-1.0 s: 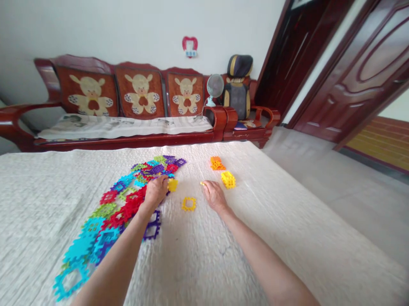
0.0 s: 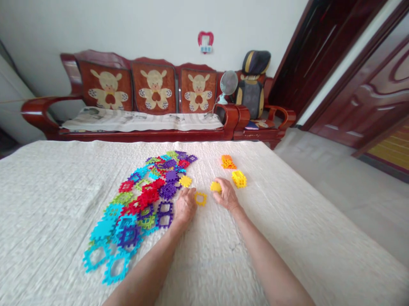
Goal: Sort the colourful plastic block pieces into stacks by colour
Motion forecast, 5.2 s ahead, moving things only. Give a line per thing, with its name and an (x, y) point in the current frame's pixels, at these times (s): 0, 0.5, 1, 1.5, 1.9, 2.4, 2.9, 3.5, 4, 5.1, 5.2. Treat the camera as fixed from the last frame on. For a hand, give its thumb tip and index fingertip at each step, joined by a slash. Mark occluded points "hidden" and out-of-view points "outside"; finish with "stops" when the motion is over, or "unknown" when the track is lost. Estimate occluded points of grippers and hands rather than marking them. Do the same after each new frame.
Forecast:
solid yellow block piece: (216, 187) (216, 189) (226, 180) (242, 181) (241, 183) (241, 183) (241, 183) hidden hidden hidden hidden
yellow square frame piece: (200, 199) (200, 199) (200, 199) (200, 199) (200, 199) (203, 191) (215, 192) (240, 181) (243, 184) hidden hidden
solid yellow block piece: (185, 181) (185, 181) (185, 181) (185, 181) (185, 181) (185, 181) (185, 181) (185, 181) (185, 181) (193, 185) (201, 189)
left hand: (190, 196)/(195, 190) (192, 195)/(196, 191) (193, 195)/(196, 192) (192, 195)/(196, 192) (190, 195)/(195, 191) (188, 195)/(195, 189) (189, 195)/(195, 191) (190, 194)/(195, 191) (191, 194)/(195, 191) (179, 188)/(176, 180) (181, 189)/(178, 180)
right hand: (217, 191)/(214, 182) (216, 194)/(213, 180) (224, 185)/(229, 173) (239, 186)/(248, 175) (217, 191)/(216, 178) (207, 195)/(202, 191) (211, 189)/(216, 180) (233, 183)/(242, 172) (238, 185)/(248, 176) (194, 190)/(192, 179) (204, 194)/(199, 182)

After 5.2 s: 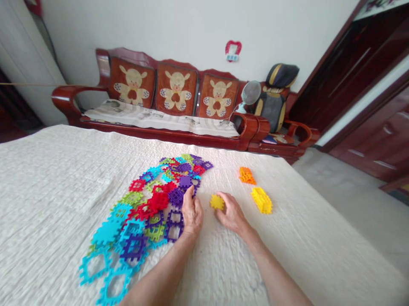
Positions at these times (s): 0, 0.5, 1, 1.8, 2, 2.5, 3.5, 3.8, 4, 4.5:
solid yellow block piece: (217, 202) (225, 211) (270, 206) (271, 209) stops
right hand: (219, 208)/(215, 193) (222, 214)/(225, 200) (264, 206)/(279, 197) (232, 209)/(229, 198) (231, 209)/(228, 202) stops

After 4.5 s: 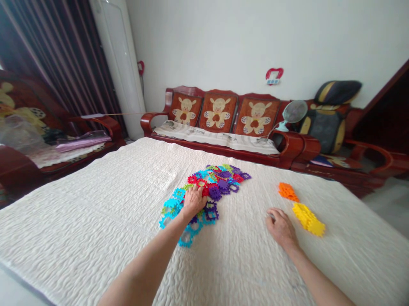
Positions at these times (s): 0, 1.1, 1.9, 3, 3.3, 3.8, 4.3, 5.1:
left hand: (205, 196)/(204, 188) (205, 196)/(206, 193) (198, 179)/(200, 177) (206, 185)/(204, 180) (205, 185)/(202, 180) (205, 185)/(203, 181) (203, 183)/(202, 181) (201, 180)/(201, 178)
right hand: (271, 216)/(267, 212) (254, 200)/(252, 197) stops

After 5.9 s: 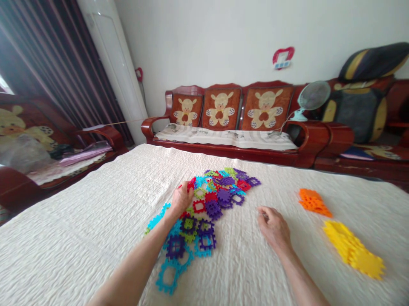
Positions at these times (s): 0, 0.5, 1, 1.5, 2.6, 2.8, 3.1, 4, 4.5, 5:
red block piece: (190, 184) (190, 183) (190, 187) (190, 188) (185, 190) (182, 190) (181, 188) (189, 187) (194, 189) (182, 190)
left hand: (190, 188)/(190, 185) (187, 189)/(187, 186) (188, 188)/(188, 190) (189, 185)/(188, 193) (187, 191)/(188, 191) (186, 189)/(186, 190) (186, 187)/(184, 189) (190, 186)/(188, 187) (195, 179)/(194, 174) (232, 172)/(231, 166)

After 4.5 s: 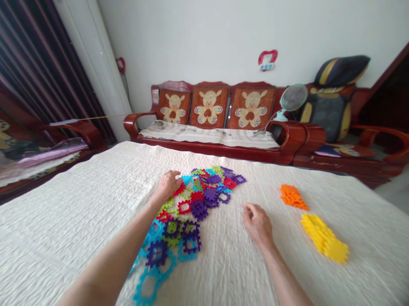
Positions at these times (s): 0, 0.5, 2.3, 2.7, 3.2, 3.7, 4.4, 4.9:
red block piece: (179, 189) (165, 191) stops
left hand: (180, 178)/(180, 174) (218, 170)/(218, 164) (222, 177)/(224, 170) (219, 177)/(223, 171) (212, 176)/(215, 174) (219, 195)/(217, 184) (212, 184)/(216, 179) (215, 189)/(219, 183)
right hand: (247, 210)/(243, 206) (248, 210)/(243, 206) (263, 204)/(261, 201) (261, 204)/(258, 201) (259, 204)/(256, 202) stops

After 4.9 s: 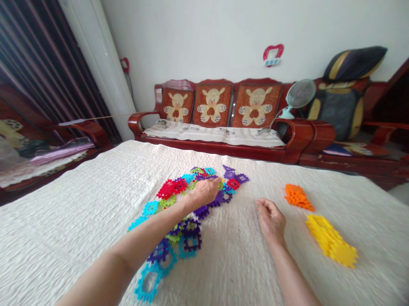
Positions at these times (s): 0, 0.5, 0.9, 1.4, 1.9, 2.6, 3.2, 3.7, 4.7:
green lattice block piece: hidden (229, 202) (224, 203) (224, 203) (226, 204) (209, 191) (203, 198) stops
left hand: (217, 187)/(221, 182) (229, 205)/(229, 199) (198, 184)/(196, 181) (193, 176)/(194, 171) (221, 202)/(225, 197) (205, 189)/(209, 182) (203, 209)/(210, 203) (202, 236)/(206, 226) (172, 304)/(183, 269)
right hand: (260, 204)/(259, 202) (262, 204)/(260, 201) (260, 203)/(260, 201) (260, 203)/(259, 201) (260, 203)/(259, 201) (260, 204)/(259, 202) (260, 203)/(259, 201) (247, 223)/(242, 214) (247, 226)/(243, 220)

